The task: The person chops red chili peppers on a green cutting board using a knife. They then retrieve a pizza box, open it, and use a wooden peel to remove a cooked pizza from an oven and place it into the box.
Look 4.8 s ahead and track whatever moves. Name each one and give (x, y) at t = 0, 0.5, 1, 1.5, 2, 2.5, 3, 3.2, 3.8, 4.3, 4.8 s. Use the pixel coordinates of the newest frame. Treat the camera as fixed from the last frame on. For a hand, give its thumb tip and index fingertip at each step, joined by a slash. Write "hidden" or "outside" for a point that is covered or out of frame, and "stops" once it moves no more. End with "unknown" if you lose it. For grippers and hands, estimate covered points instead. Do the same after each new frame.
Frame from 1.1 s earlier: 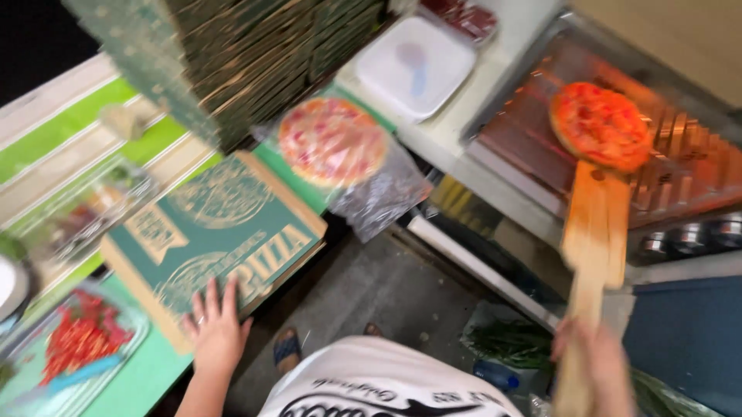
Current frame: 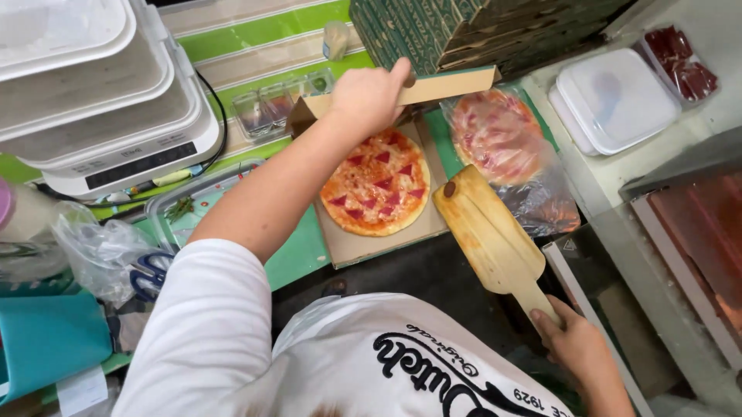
wooden pizza peel: (516, 276) (503, 300) (405, 222) (498, 289) outside outside outside outside outside (647, 129) (640, 136)
green printed pizza box: (383, 174) (374, 155) (388, 145) (412, 129) (597, 168) stops
pizza with ham triangles: (374, 182) (374, 182) (369, 163) (460, 208) outside outside outside outside hidden hidden hidden
glass oven door: (632, 313) (632, 313) (632, 313) (632, 313) (632, 313) (632, 313) (632, 313) (714, 308) outside stops
left hand: (398, 103)/(400, 80) (383, 68)/(394, 48) (391, 60)/(404, 46) (437, 80)/(406, 52) (513, 258)/(512, 244) (537, 285)/(549, 292) (579, 302)/(580, 305) (637, 331)/(653, 299) (608, 343)/(598, 343) (335, 400)/(321, 371) (322, 238)/(298, 223)
right hand: (535, 311)/(545, 300) (532, 329)/(530, 324) (411, 243)/(412, 251) (514, 320)/(506, 320) outside outside outside outside outside (641, 150)/(641, 152) (554, 275)/(544, 265)

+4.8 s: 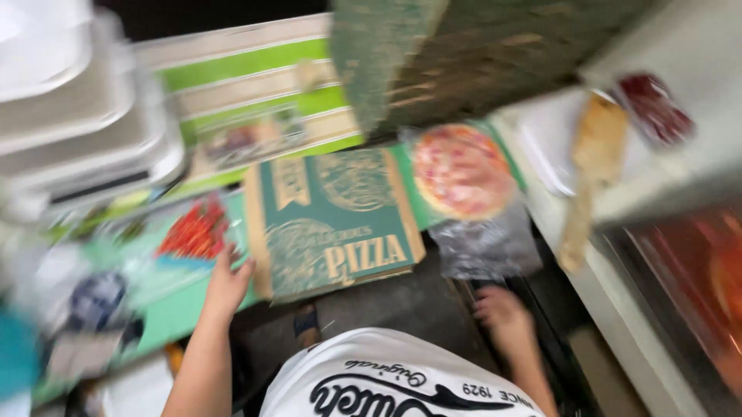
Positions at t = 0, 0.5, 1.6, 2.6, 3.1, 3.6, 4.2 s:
green printed pizza box: (333, 220) (358, 206) (372, 213) stops
pizza in clear plastic bag: (465, 180) (465, 180) (457, 181) (479, 172) (470, 161) stops
left hand: (251, 260)/(234, 245) (300, 275)/(292, 285) unknown
right hand: (488, 308)/(481, 298) (408, 258)/(413, 260) (511, 178)/(512, 177) (497, 146)/(511, 148) (431, 186)/(423, 170) (388, 239)/(375, 238) (344, 307)/(343, 307)

